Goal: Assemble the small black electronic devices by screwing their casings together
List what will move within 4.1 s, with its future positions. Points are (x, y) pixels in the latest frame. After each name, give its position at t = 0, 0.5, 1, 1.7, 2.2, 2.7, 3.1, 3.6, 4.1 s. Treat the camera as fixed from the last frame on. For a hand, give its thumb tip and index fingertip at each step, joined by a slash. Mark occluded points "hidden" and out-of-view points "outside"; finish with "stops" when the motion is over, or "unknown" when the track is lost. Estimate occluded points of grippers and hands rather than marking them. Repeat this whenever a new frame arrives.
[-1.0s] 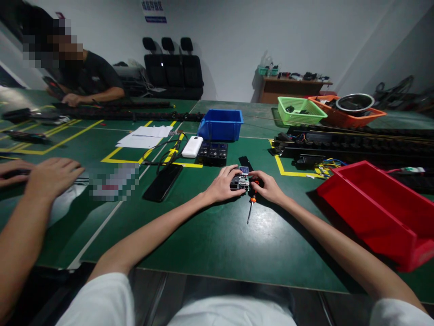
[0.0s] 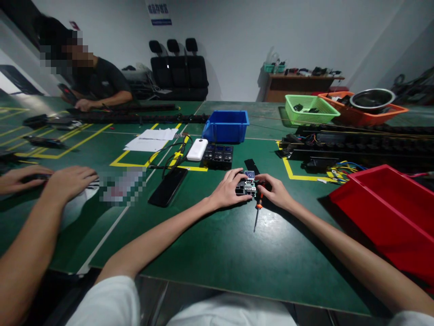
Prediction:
left hand: (250, 198)/(249, 178) (250, 198)/(247, 173) (244, 199)/(240, 169) stops
right hand: (259, 187)/(254, 179) (259, 185)/(254, 179) (259, 180)/(253, 177) (260, 181)/(259, 182) (251, 198)/(253, 170) stops

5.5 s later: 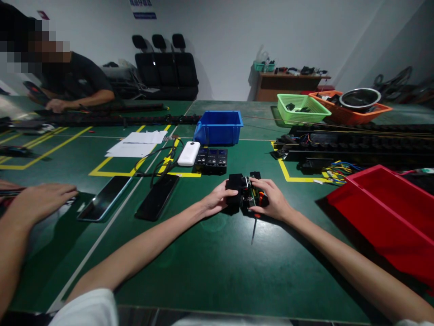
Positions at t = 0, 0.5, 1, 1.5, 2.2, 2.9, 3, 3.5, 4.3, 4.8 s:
left hand: (238, 192)/(240, 181) (237, 193)/(241, 182) (231, 180)/(241, 184) (229, 178)/(239, 183) stops

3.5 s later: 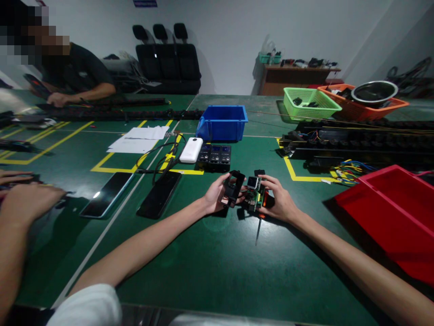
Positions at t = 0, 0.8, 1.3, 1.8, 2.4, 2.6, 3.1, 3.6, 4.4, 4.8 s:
left hand: (231, 175)/(246, 180) (231, 175)/(246, 179) (231, 175)/(246, 180) (231, 175)/(246, 180) (231, 174)/(246, 178) (233, 175)/(246, 179) (234, 177)/(247, 183) (236, 181)/(247, 183) (237, 183)/(245, 181) (239, 185)/(245, 180)

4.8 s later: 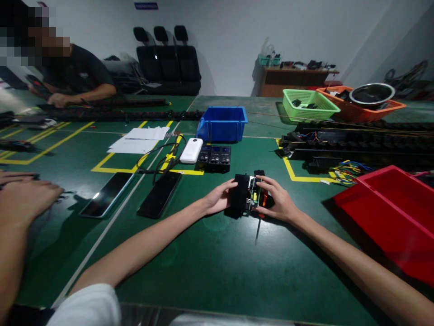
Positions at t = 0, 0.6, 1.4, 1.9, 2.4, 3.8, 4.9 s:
black plastic device casing: (239, 194) (241, 193) (247, 191) (252, 194) (250, 194) (236, 187) (231, 183)
circuit board module with small screen: (253, 196) (254, 195) (260, 194) hidden hidden (258, 188) (256, 186)
left hand: (239, 185)/(245, 180) (240, 186)/(245, 180) (241, 190)/(247, 180) (243, 193)/(245, 179) (243, 190)/(246, 181) (233, 179)/(245, 183) (228, 175)/(245, 178)
right hand: (256, 208)/(256, 184) (256, 209)/(255, 183) (258, 204)/(258, 176) (255, 205)/(256, 181) (257, 205)/(258, 181) (261, 199)/(265, 177) (262, 200)/(262, 176)

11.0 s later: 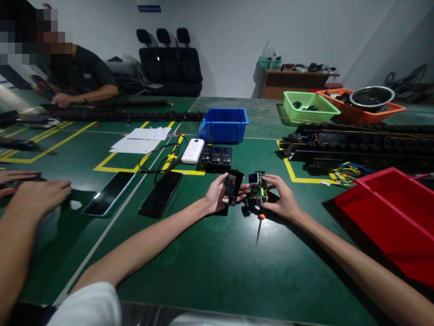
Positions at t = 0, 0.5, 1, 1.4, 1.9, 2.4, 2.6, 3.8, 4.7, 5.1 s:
black plastic device casing: (233, 187) (233, 187) (233, 187) (233, 187) (233, 187) (233, 187) (233, 187) (237, 193) stops
left hand: (230, 174)/(245, 178) (230, 174)/(245, 178) (230, 174)/(244, 178) (230, 174)/(245, 179) (230, 174)/(245, 179) (229, 174)/(244, 179) (230, 174)/(244, 179) (236, 180)/(247, 184) (240, 184)/(245, 182) (240, 184)/(246, 182)

